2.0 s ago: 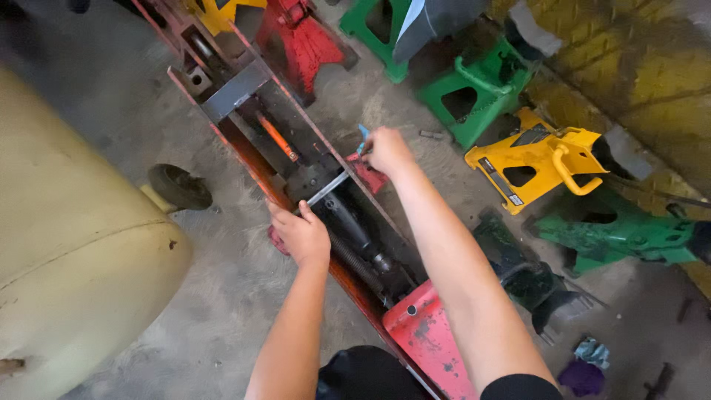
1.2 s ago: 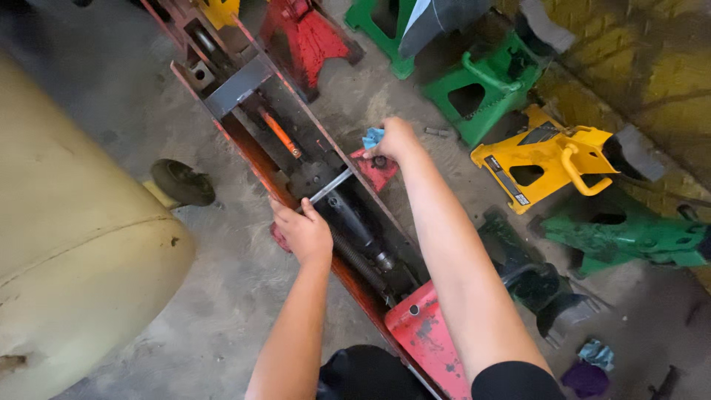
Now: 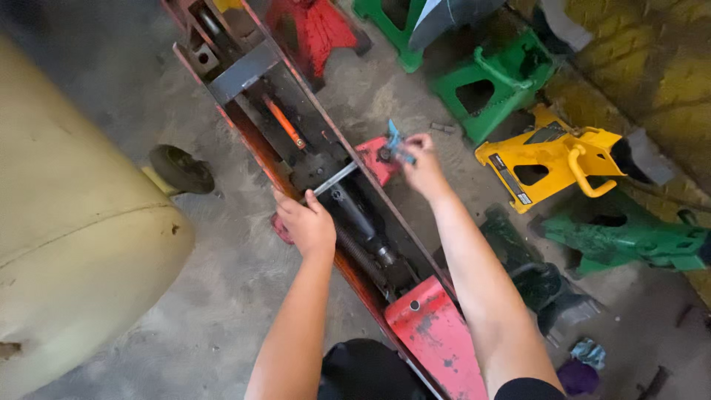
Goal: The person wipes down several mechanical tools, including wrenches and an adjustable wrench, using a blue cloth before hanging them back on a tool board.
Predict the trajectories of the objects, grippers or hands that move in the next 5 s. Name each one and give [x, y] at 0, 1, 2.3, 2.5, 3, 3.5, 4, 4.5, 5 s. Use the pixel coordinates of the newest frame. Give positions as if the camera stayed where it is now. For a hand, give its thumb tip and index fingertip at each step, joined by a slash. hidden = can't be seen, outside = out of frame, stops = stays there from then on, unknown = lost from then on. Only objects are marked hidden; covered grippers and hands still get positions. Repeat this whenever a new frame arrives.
stained blue wiping cloth: [397, 144] [402, 149] [404, 154] [428, 148] [406, 154] [394, 150] [412, 161] [357, 142] [369, 143]
right hand: [400, 157]/[398, 147] [407, 156]/[409, 148] [418, 177]/[402, 165] [441, 149]/[438, 136] [416, 184]/[406, 170] [408, 166]/[399, 149] [425, 157]/[425, 144] [360, 146]/[364, 137] [383, 157]/[372, 153]

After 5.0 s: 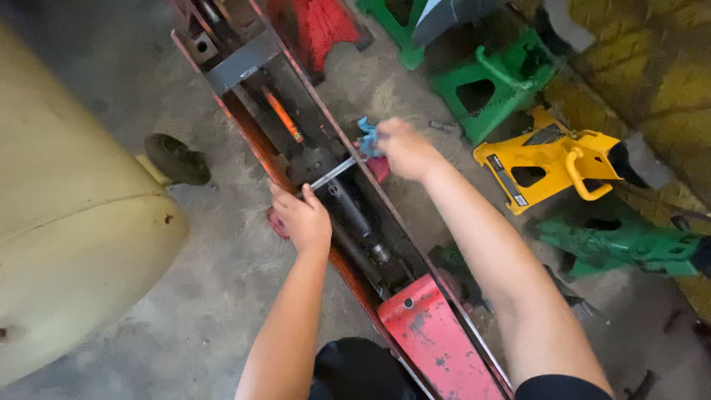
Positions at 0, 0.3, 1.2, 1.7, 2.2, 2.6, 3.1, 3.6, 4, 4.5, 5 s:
stained blue wiping cloth: [369, 139] [361, 135] [362, 137] [380, 121] [363, 139] [369, 152] [353, 144] [413, 207] [388, 109] [388, 169] [379, 170]
left hand: [307, 185]/[268, 183] [304, 183]/[264, 181] [304, 183]/[265, 181] [303, 184]/[264, 180] [298, 183]/[258, 180] [297, 186]/[256, 182] [296, 180]/[254, 176] [296, 179]/[253, 170] [300, 185]/[260, 178] [304, 184]/[264, 179] [304, 190]/[267, 182]
right hand: [383, 154]/[371, 149] [363, 144]/[362, 138] [363, 152]/[357, 146] [387, 122]/[385, 116] [369, 165]/[366, 161] [391, 156]/[384, 149] [361, 161]/[356, 157] [430, 194]/[427, 181] [400, 127]/[398, 117] [395, 196]/[381, 182] [379, 196]/[369, 184]

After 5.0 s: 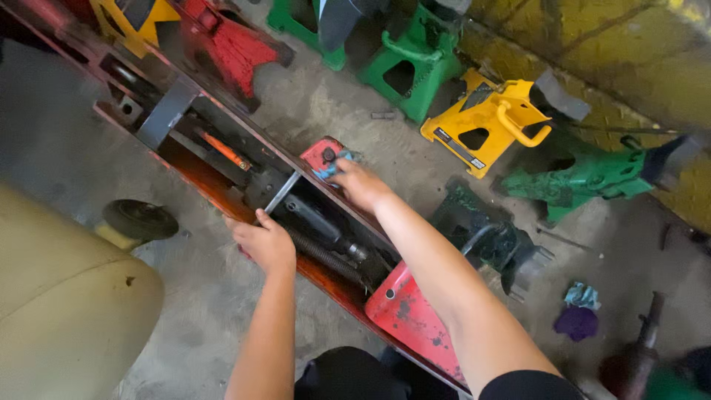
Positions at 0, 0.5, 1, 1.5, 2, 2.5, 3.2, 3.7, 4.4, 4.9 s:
stained blue wiping cloth: [333, 166] [344, 153] [322, 163] [363, 172] [315, 142] [331, 153] [283, 145] [304, 161] [327, 144] [300, 156]
left hand: [261, 212]/[224, 218] [258, 210]/[222, 218] [258, 210]/[220, 217] [258, 212]/[218, 218] [262, 214]/[224, 221] [256, 212]/[217, 218] stops
right hand: [343, 191]/[328, 183] [344, 154]/[341, 143] [335, 176]/[333, 169] [379, 182]/[368, 173] [329, 153]/[322, 148] [357, 173]/[339, 165] [305, 159]/[300, 155] [327, 186]/[322, 182] [333, 140]/[340, 133] [307, 153]/[305, 149]

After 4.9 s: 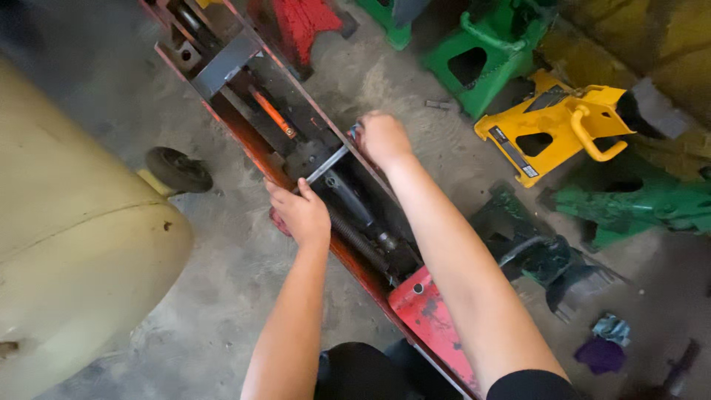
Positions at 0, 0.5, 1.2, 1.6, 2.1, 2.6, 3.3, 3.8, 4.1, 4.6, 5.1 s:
stained blue wiping cloth: [355, 131] [349, 133] [405, 131] [387, 135] [379, 141] [351, 143] [356, 136] [343, 127] [347, 129] [359, 130] [407, 123]
left hand: [302, 179]/[263, 180] [299, 183]/[261, 185] [295, 182]/[256, 184] [296, 182]/[257, 185] [301, 188]/[262, 187] [304, 190]/[266, 190] [305, 186]/[269, 186] [305, 190]/[270, 192] [303, 188]/[268, 189] [306, 177]/[267, 176] [304, 184]/[266, 184]
right hand: [363, 130]/[362, 125] [368, 155]/[355, 150] [410, 132]/[416, 121] [388, 149]/[391, 143] [376, 141]/[380, 133] [359, 135]/[351, 133] [367, 138]/[358, 137] [352, 128]/[351, 118] [357, 137]/[350, 131] [371, 136]/[362, 131] [401, 125]/[412, 123]

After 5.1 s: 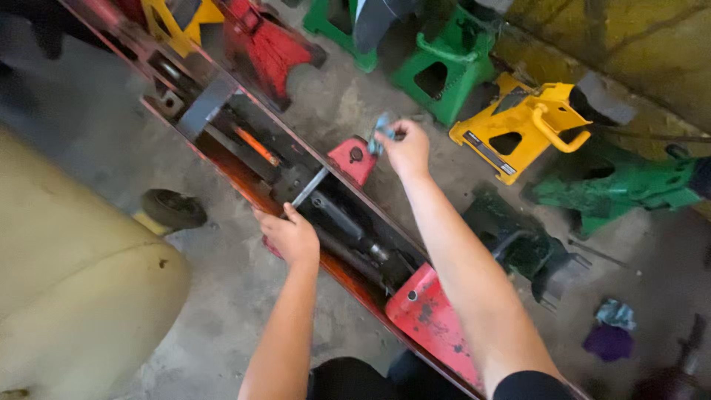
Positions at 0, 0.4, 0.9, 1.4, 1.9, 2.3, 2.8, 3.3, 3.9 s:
stained blue wiping cloth: [382, 133] [344, 167] [369, 192] [426, 251] [500, 373] outside outside outside outside
left hand: [288, 204]/[251, 209] [289, 203]/[252, 206] [284, 208]/[246, 212] [274, 206]/[233, 210] [268, 215]/[219, 223] [289, 268]/[259, 254] [341, 366]/[343, 352] outside outside
right hand: [377, 135]/[387, 132] [358, 179]/[344, 168] [373, 188]/[367, 182] [428, 276]/[436, 271] [516, 390]/[526, 384] outside outside outside outside

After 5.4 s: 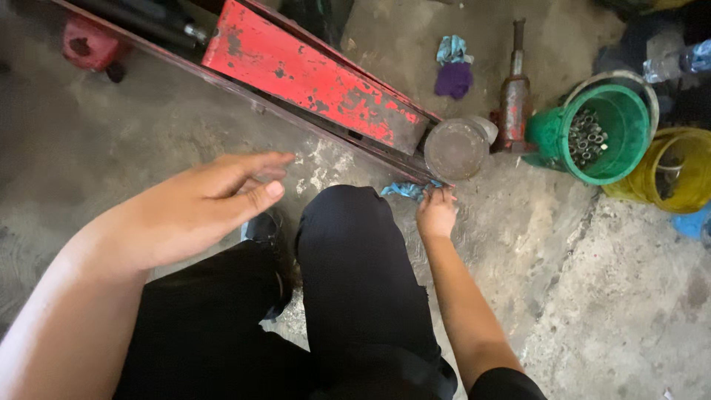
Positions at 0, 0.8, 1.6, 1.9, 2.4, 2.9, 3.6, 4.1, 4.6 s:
stained blue wiping cloth: [407, 190] [284, 109] [298, 117] [309, 120] [372, 158] [449, 191] [453, 151] [452, 159] [462, 147]
left hand: [277, 188]/[287, 158] [264, 205]/[277, 170] [273, 198]/[287, 165] [262, 200]/[275, 166] [257, 189]/[271, 159] [256, 185]/[271, 153] [257, 187]/[270, 159] [256, 188]/[266, 159] [255, 195]/[263, 168]
right hand: [426, 194]/[431, 194] [295, 125]/[297, 120] [302, 132]/[313, 127] [323, 132]/[325, 127] [384, 167]/[377, 161] [465, 201]/[475, 195] [464, 158]/[483, 144] [454, 172]/[453, 164] [467, 158]/[466, 147]

